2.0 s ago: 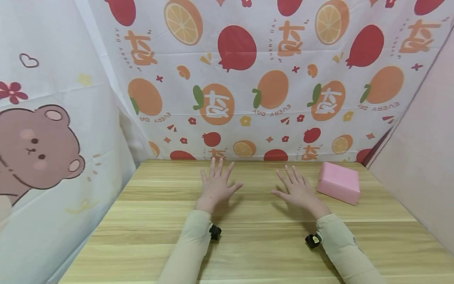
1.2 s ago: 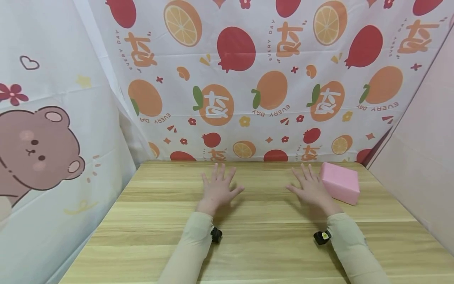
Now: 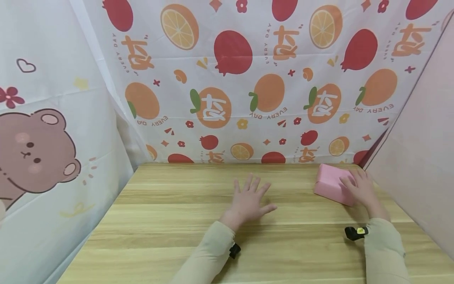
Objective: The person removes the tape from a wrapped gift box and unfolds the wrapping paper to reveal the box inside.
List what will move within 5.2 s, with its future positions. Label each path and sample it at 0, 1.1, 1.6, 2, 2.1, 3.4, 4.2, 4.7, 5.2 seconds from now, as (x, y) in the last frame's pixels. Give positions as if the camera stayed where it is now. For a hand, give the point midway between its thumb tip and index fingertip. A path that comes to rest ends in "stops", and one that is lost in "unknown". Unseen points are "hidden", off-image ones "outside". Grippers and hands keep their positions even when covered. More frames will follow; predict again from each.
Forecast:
gift box: (336, 184) (327, 183) (311, 182) (302, 184) (299, 183) (279, 188) (260, 193) (251, 195) (250, 195)
pink wrapping paper: (336, 184) (327, 183) (311, 182) (302, 184) (299, 183) (279, 188) (260, 193) (251, 195) (250, 195)
right hand: (335, 173) (327, 177) (309, 176) (298, 177) (295, 178) (275, 183) (258, 190) (248, 192) (256, 179)

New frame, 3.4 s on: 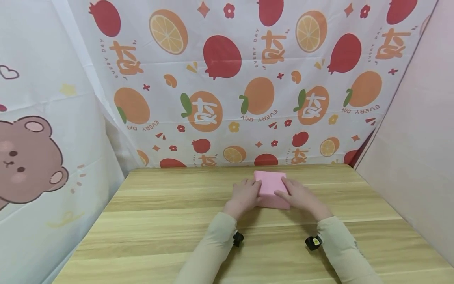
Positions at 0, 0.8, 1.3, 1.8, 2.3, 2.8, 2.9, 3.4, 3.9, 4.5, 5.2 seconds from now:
gift box: (272, 189) (252, 195) (244, 197) (242, 198) (242, 198) (242, 198) (243, 198) (242, 193) (242, 188) (244, 184) (244, 188)
pink wrapping paper: (272, 189) (252, 195) (244, 197) (242, 198) (242, 198) (242, 198) (243, 198) (242, 193) (242, 188) (244, 184) (244, 188)
left hand: (251, 190) (230, 198) (219, 201) (211, 184) (205, 184) (215, 194) (215, 193) (212, 185) (213, 179) (215, 182) (215, 189)
right hand: (267, 185) (250, 192) (240, 194) (248, 182) (252, 186) (248, 189) (247, 189) (247, 184) (250, 181) (250, 183) (251, 189)

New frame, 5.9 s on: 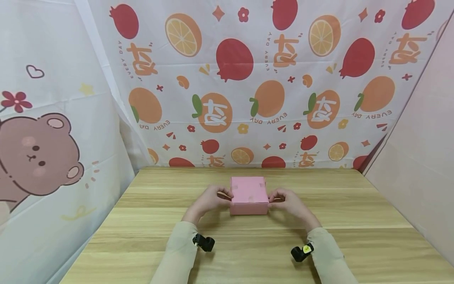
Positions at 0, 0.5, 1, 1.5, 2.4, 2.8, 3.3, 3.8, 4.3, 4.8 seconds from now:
left hand: (221, 202) (218, 190) (221, 186) (223, 191) (223, 191) (223, 191) (223, 190) (224, 189) (222, 190) (216, 196)
right hand: (257, 204) (258, 193) (250, 183) (250, 185) (257, 186) (259, 189) (264, 191) (270, 187) (264, 186) (250, 184)

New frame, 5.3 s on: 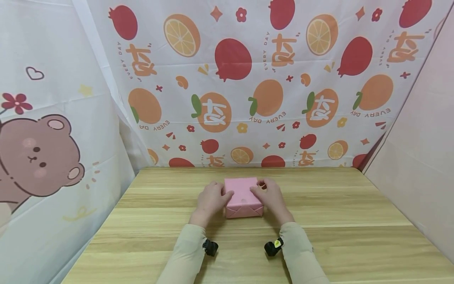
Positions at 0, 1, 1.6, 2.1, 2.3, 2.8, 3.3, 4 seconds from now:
left hand: (216, 196) (216, 195) (216, 194) (216, 194) (217, 188) (218, 185) (220, 187) (216, 191)
right hand: (242, 187) (246, 187) (253, 187) (254, 188) (254, 187) (254, 185) (254, 185) (245, 187)

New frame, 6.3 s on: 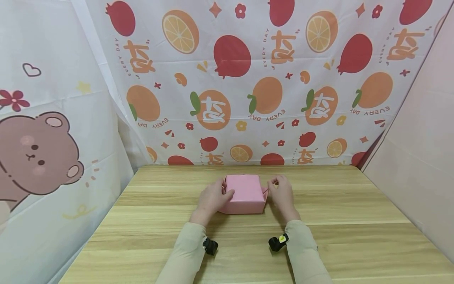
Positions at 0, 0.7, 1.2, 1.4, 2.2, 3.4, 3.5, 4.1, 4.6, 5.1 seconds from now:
pink wrapping paper: (245, 194) (250, 195) (251, 195) (251, 195) (251, 195) (254, 203) (254, 203) (252, 209) (251, 219) (252, 229)
left hand: (218, 190) (223, 192) (225, 190) (225, 185) (226, 178) (231, 181) (232, 182) (234, 197) (231, 221) (229, 248)
right hand: (258, 184) (260, 181) (251, 178) (251, 176) (250, 176) (255, 180) (255, 181) (259, 201) (264, 230) (252, 252)

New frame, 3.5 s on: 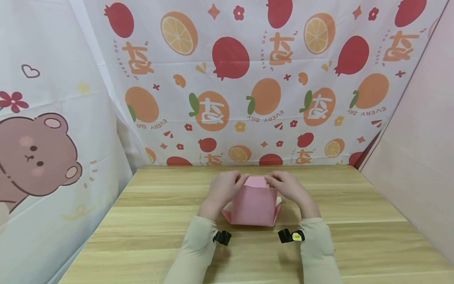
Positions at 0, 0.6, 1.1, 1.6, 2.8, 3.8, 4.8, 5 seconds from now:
pink wrapping paper: (253, 204) (252, 209) (251, 219) (252, 229) (254, 234) (255, 232) (255, 227) (255, 227)
left hand: (232, 183) (233, 198) (231, 222) (229, 249) (215, 243) (216, 227) (217, 192) (218, 184)
right hand: (254, 182) (258, 202) (264, 231) (252, 253) (269, 236) (263, 222) (260, 192) (257, 184)

